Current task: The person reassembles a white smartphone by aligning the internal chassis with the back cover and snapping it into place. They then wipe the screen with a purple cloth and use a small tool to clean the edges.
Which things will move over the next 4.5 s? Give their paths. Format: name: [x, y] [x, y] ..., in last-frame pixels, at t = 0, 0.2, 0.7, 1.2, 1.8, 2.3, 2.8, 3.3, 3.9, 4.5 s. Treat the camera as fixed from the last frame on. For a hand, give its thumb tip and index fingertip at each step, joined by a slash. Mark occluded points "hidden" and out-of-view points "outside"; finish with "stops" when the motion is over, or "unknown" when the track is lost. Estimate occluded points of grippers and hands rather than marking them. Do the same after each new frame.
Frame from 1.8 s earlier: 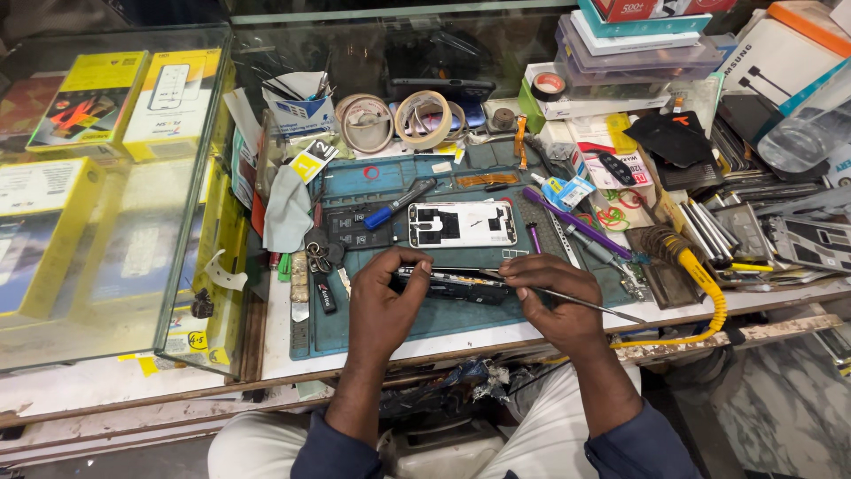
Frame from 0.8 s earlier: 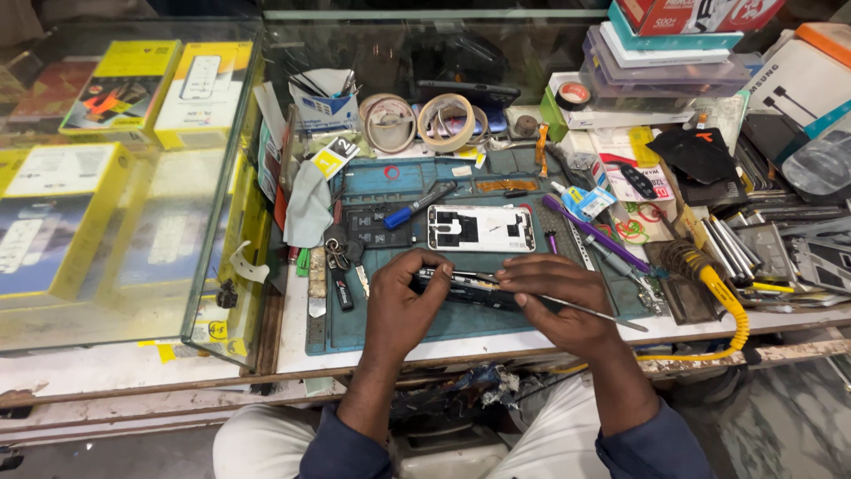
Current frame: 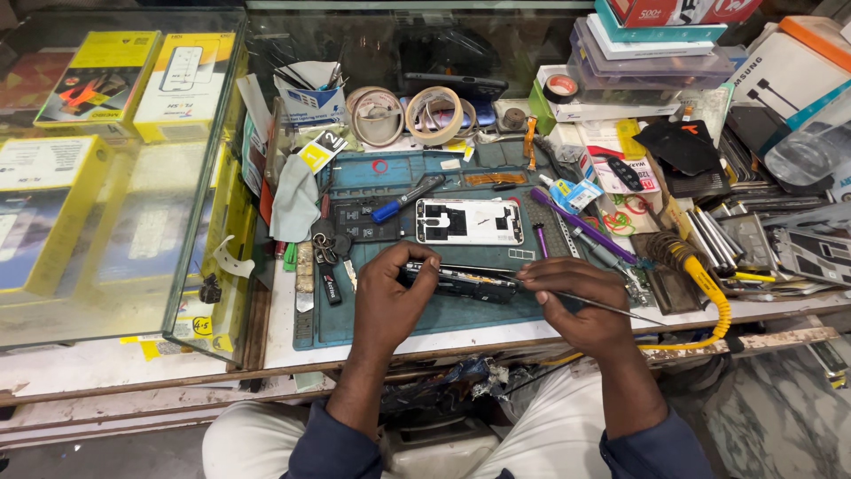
right hand: [538, 292]/[528, 282] [544, 290]/[536, 281] [548, 289]/[541, 280] [535, 293]/[529, 283] [515, 288]/[507, 275] [542, 288]/[535, 275] [538, 275]/[528, 259] [518, 277]/[523, 271] [519, 280]/[520, 275] [520, 279]/[515, 270]

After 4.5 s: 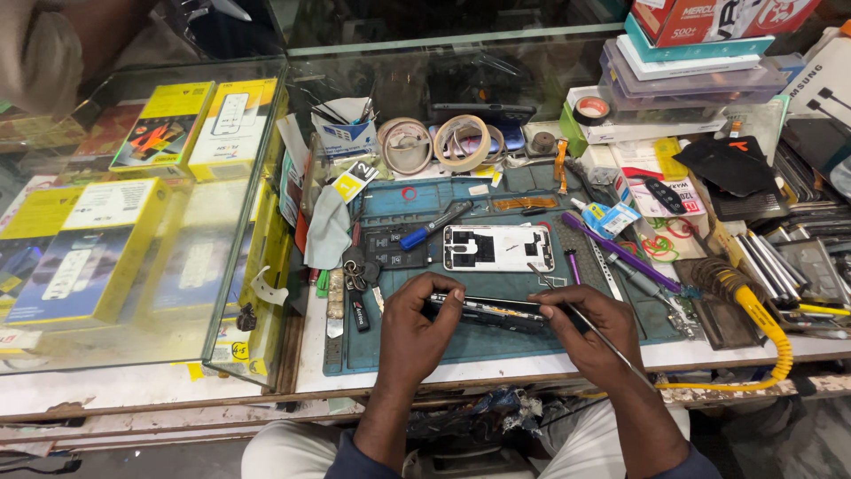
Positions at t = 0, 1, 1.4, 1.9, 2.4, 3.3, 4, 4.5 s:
thin metal pry tool: [601, 338] [618, 346] [596, 345] [587, 341] [589, 339] [622, 325] [588, 350] [561, 343]
right hand: [546, 309]/[541, 299] [575, 293]/[573, 277] [559, 307]/[545, 292] [546, 311]/[534, 297] [547, 308]/[537, 289] [611, 304]/[583, 281] [548, 319]/[548, 300] [513, 319]/[509, 302]

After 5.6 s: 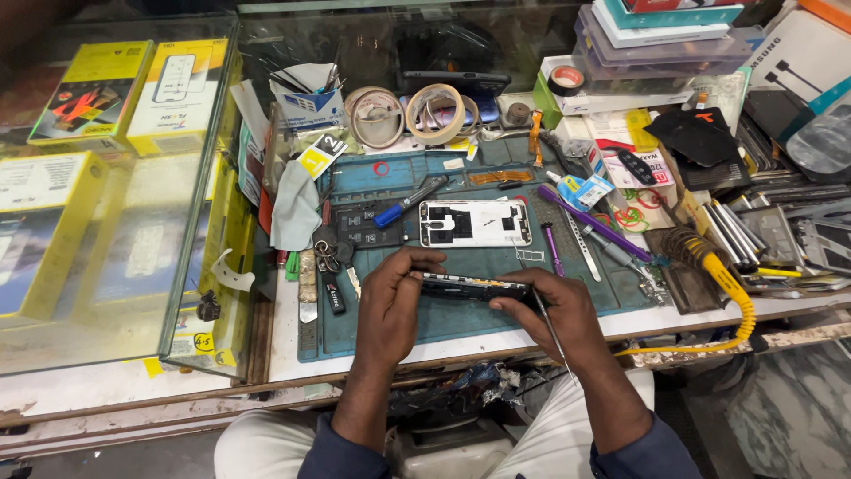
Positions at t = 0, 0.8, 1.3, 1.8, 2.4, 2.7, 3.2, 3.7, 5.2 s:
black smartphone chassis: [468, 286] [480, 292] [480, 291] [500, 295] [382, 245] [376, 247] [393, 246] [409, 245] [412, 288]
white phone back cover: [475, 222] [475, 222] [475, 222] [475, 222] [475, 222] [475, 222] [477, 227] [486, 222] [468, 264]
thin metal pry tool: [548, 323] [585, 290] [585, 296] [595, 300] [582, 242] [578, 238] hidden hidden [597, 262]
left hand: [412, 276]/[439, 258] [440, 293]/[437, 225] [440, 284]/[432, 234] [498, 343]/[480, 251] [385, 263]/[372, 232] [385, 265]/[366, 237] [399, 268]/[379, 241] [409, 274]/[391, 244] [423, 276]/[401, 237]
right hand: [496, 304]/[502, 282] [534, 279]/[546, 235] [532, 278]/[543, 236] [545, 274]/[548, 237] [572, 255]/[600, 281] [575, 260]/[601, 260] [504, 247]/[524, 197] [510, 255]/[515, 188] [492, 229]/[486, 192]

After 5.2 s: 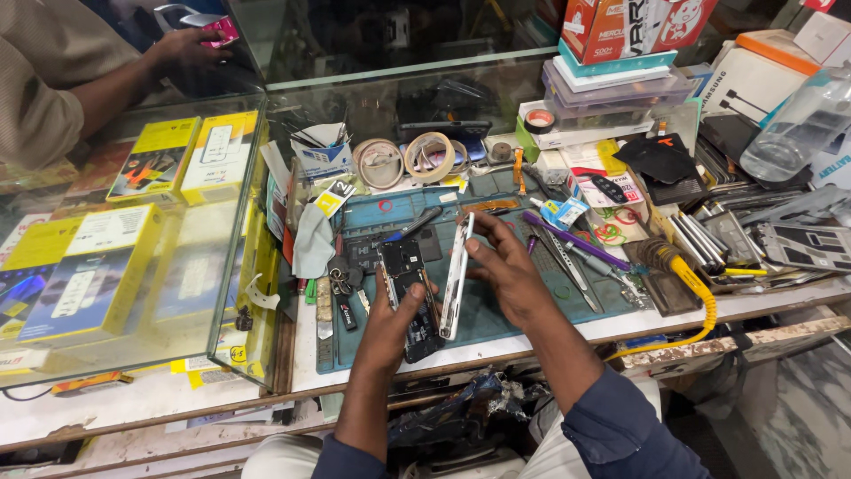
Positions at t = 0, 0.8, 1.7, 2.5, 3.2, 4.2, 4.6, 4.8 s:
black smartphone chassis: [411, 299] [406, 295] [384, 292] [407, 289] [413, 285] [423, 312] hidden hidden
white phone back cover: [456, 275] [484, 241] [412, 292] [430, 281] [431, 269] [428, 281] stops
left hand: [418, 286]/[400, 258] [411, 279]/[413, 270] [398, 275]/[396, 263] [418, 268]/[395, 250] [372, 276]/[392, 237] [374, 278]/[402, 235] [372, 280]/[403, 233] [391, 267]/[400, 237]
right hand: [472, 242]/[467, 214] [501, 271]/[536, 223] [428, 385]/[434, 337] [447, 335]/[443, 295] [443, 320]/[442, 274] [437, 338]/[433, 291] [436, 342]/[434, 294] [436, 349]/[435, 292]

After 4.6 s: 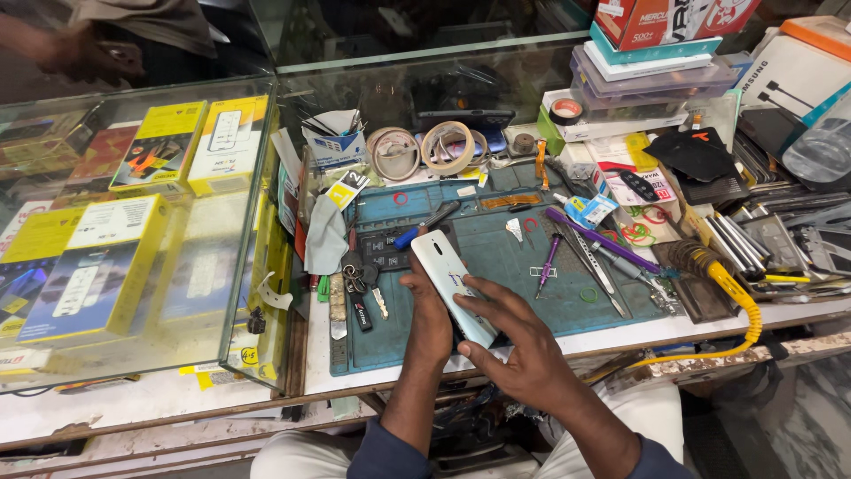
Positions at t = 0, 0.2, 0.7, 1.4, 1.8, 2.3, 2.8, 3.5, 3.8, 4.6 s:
white phone back cover: [456, 287] [453, 289] [445, 294] [442, 296] [442, 296] [442, 296] [443, 296] [441, 294] [441, 294] [427, 291]
left hand: [395, 282]/[425, 230] [415, 268]/[421, 234] [399, 273]/[416, 238] [394, 274]/[408, 239] [395, 274]/[408, 240] [405, 268]/[408, 237] [433, 270]/[410, 237] [436, 283]/[410, 248] [428, 278]/[400, 236] [409, 278]/[388, 237]
right hand: [461, 349]/[460, 299] [461, 357]/[461, 296] outside/[822, 368] [607, 297]/[528, 270] [564, 303]/[514, 277] [460, 365]/[456, 299] [455, 357]/[450, 301] [459, 350]/[450, 301] [468, 340]/[466, 288] [478, 296]/[478, 318]

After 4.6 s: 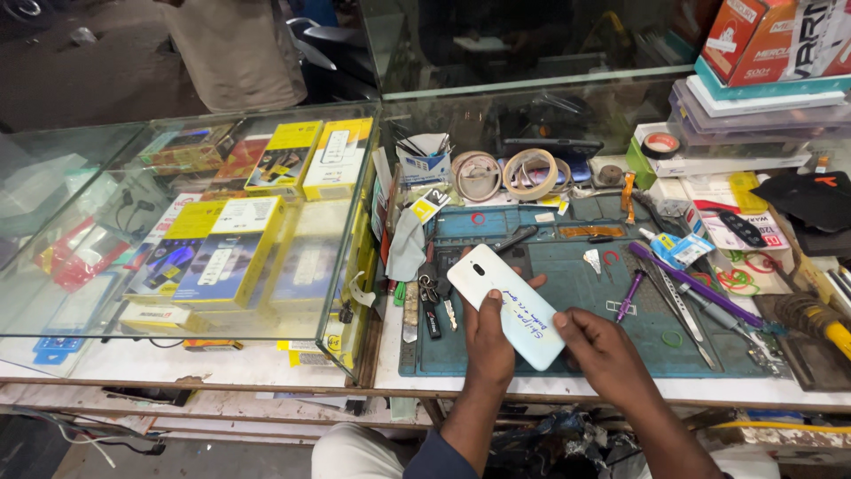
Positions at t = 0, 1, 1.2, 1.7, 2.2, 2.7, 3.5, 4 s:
white phone back cover: [507, 306] [535, 303] [563, 331] [571, 347] [573, 363] [576, 373] [568, 373] [585, 344]
left hand: [493, 291]/[475, 251] [520, 288]/[525, 276] [556, 311]/[560, 294] [570, 323]/[577, 312] [576, 340]/[585, 325] [582, 352]/[593, 339] [575, 303]/[583, 336] [553, 318]/[542, 346]
right hand: [558, 318]/[554, 341] [578, 340]/[562, 348] [598, 318]/[573, 337] [616, 315]/[590, 331] [628, 304]/[600, 316] [621, 313]/[600, 318] [605, 318]/[587, 328] [630, 305]/[607, 308]

